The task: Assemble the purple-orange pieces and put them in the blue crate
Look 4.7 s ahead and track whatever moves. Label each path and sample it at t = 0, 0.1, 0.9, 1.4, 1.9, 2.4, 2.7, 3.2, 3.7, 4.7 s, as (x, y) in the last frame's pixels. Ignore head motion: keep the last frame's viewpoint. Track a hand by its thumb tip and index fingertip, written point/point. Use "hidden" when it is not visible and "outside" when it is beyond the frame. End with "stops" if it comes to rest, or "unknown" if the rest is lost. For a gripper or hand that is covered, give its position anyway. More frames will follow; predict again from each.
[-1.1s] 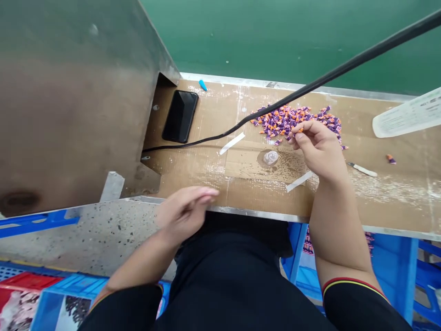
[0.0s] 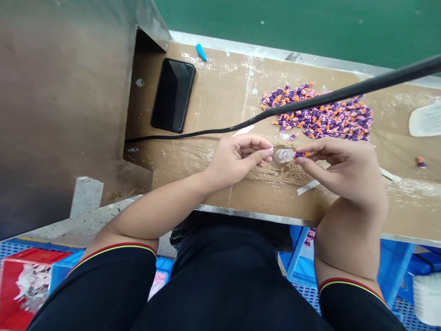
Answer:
purple-orange toy piece: (302, 154) (301, 155) (293, 156) (288, 153) (289, 148) (280, 153) (277, 154) (276, 156) (284, 152) (319, 158)
small pink toy part: (271, 150) (270, 150) (270, 148) (268, 146) (273, 145) (274, 149) (275, 151) (274, 153) (281, 148) (313, 153)
left hand: (279, 156)/(272, 153) (279, 155)/(270, 153) (279, 151)/(270, 149) (282, 149)/(270, 148) (281, 148)/(277, 152) (277, 158)/(277, 156) (274, 159)/(276, 159) (271, 164)/(275, 159) (272, 166)/(289, 145) (265, 164)/(282, 135)
right hand: (298, 160)/(295, 158) (298, 158)/(296, 160) (292, 158)/(288, 162) (290, 153)/(285, 151) (290, 152)/(286, 146) (274, 159)/(273, 155) (275, 157)/(274, 156) (274, 160)/(270, 162) (279, 157)/(281, 150) (307, 161)/(313, 160)

